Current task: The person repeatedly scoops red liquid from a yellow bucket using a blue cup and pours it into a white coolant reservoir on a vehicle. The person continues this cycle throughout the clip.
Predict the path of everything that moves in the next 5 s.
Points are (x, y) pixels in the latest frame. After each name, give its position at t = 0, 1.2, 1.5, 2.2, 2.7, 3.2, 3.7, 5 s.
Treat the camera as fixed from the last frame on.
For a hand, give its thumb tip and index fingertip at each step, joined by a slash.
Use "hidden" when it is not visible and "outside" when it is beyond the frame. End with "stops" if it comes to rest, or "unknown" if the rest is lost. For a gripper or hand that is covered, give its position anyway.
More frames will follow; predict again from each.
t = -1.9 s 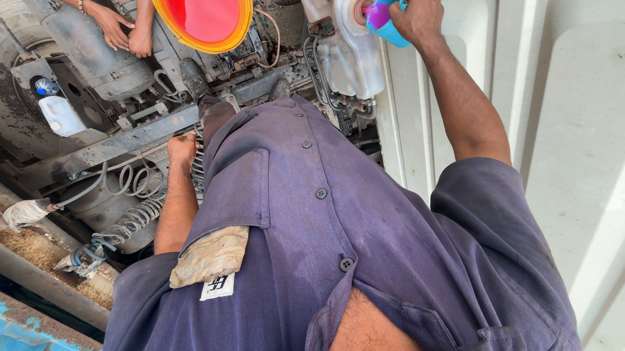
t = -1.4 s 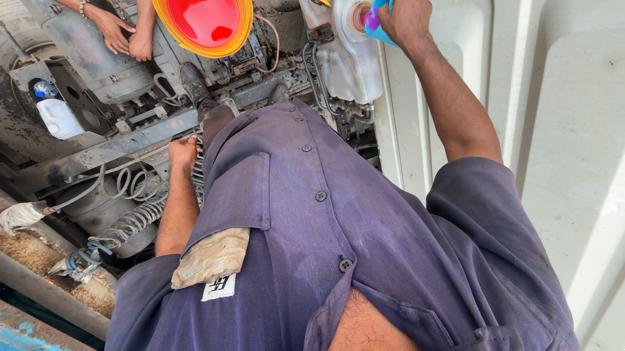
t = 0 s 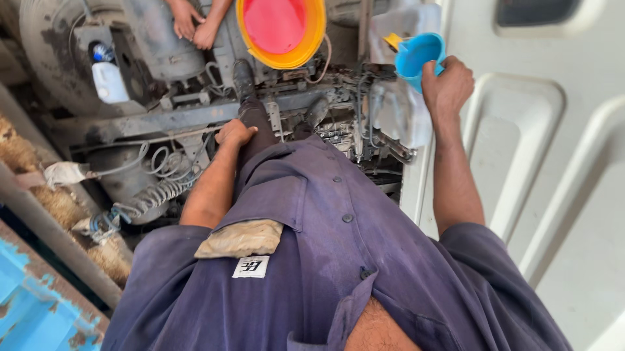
blue plastic cup: (419, 59) (269, 32) (274, 28) (316, 13) outside outside (325, 23) (421, 89)
left hand: (258, 130)/(239, 130) (245, 156)/(224, 157) (250, 157)/(229, 156) (256, 128)/(241, 132) (235, 132)/(228, 138) (227, 107)/(220, 111) (220, 111)/(218, 116) (215, 118)/(211, 125)
right hand: (430, 63)/(437, 71) (273, 27)/(278, 26) (274, 25)/(276, 28) (324, 18)/(326, 27) (349, 3)/(342, 10) (336, 10)/(330, 19) (344, 37)/(336, 39) (434, 95)/(431, 103)

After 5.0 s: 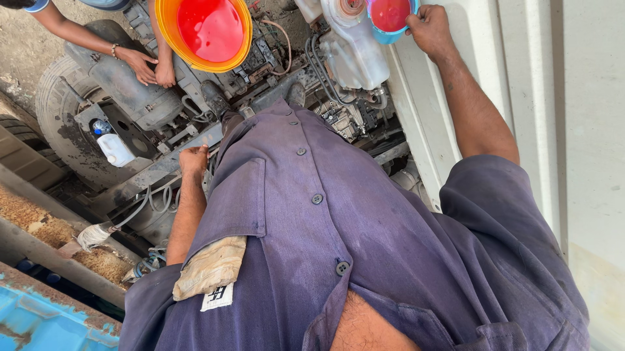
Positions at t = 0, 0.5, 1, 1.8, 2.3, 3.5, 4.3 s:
blue plastic cup: (392, 17) (393, 16) (399, 12) (402, 11) (402, 9) (402, 3) (401, 4)
left hand: (206, 143)/(207, 151) (212, 144)/(213, 152) (215, 144)/(215, 148) (218, 142)/(219, 150) stops
right hand: (408, 15)/(409, 26) (413, 12)/(415, 24) (419, 6)/(422, 18) outside/(424, 8) outside/(421, 1) outside outside

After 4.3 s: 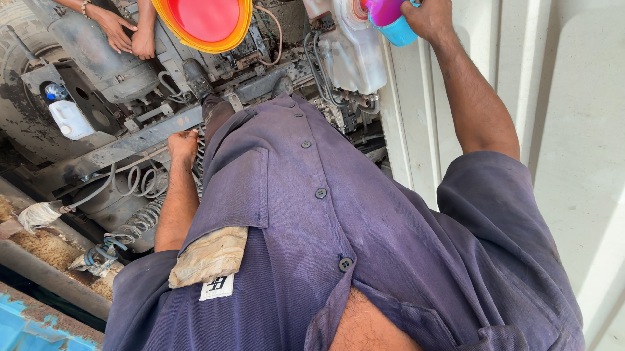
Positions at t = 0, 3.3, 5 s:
blue plastic cup: (392, 19) (388, 9) (211, 22)
left hand: (196, 128)/(196, 135) (221, 120)/(212, 129) (222, 153)/(193, 154)
right hand: outside outside (210, 15)/(212, 15)

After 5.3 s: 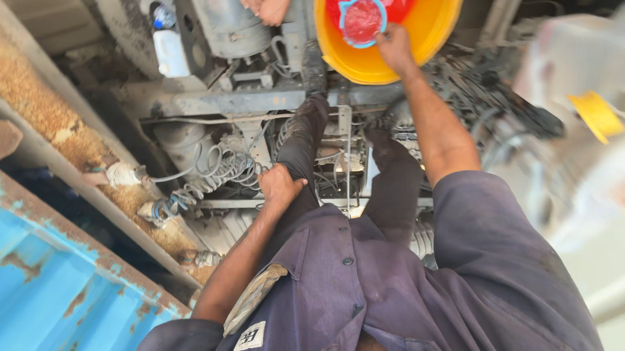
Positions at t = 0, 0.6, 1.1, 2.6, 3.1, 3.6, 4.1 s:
blue plastic cup: (362, 21) (382, 44) (475, 87) outside stops
left hand: (305, 182)/(282, 174) (287, 157)/(269, 153) (260, 145)/(250, 149) (290, 164)/(288, 167) (293, 167)/(290, 172) stops
right hand: (366, 22)/(364, 19) (398, 61)/(394, 57) (495, 128)/(481, 116) outside outside outside outside

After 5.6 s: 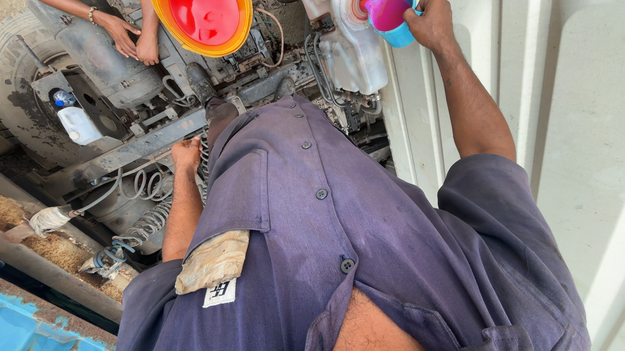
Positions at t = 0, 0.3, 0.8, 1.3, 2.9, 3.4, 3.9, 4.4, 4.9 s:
blue plastic cup: (392, 20) (392, 19) (391, 18) (392, 17) hidden hidden hidden (321, 1) (220, 3)
left hand: (198, 135)/(201, 143) (199, 133)/(202, 142) (201, 135)/(204, 145) (202, 135)/(205, 144) (205, 135)/(207, 144) (206, 136)/(208, 145) (212, 130)/(209, 138) (232, 126)/(215, 132) (214, 116)/(186, 119)
right hand: (407, 9)/(413, 16) (406, 8)/(412, 13) (403, 5)/(409, 4) (399, 0)/outside unknown

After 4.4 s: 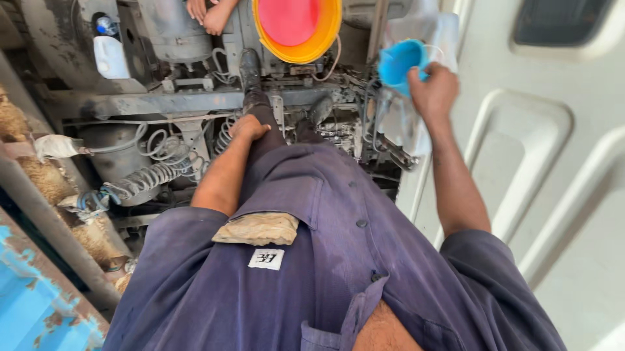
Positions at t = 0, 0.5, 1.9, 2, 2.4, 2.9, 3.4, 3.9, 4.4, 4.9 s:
blue plastic cup: (403, 66) (302, 14) (293, 18) (296, 20) (311, 26) (335, 27) (342, 11) (335, 7) (390, 60) (455, 114)
left hand: (271, 127)/(252, 125) (257, 110)/(229, 103) (258, 124)/(234, 120) (260, 126)/(236, 122) (266, 128)/(247, 126) (237, 129)/(226, 135) (212, 134)/(203, 143) (216, 120)/(212, 127) (214, 110)/(213, 119) (229, 110)/(224, 116)
right hand: (412, 69)/(424, 71) (294, 17)/(302, 19) (296, 21)/(297, 30) (300, 23)/(301, 32) (316, 31)/(312, 32) (345, 40)/(339, 45) (356, 25)/(348, 28) (350, 22)/(342, 26) (399, 79)/(393, 85) (461, 129)/(454, 133)

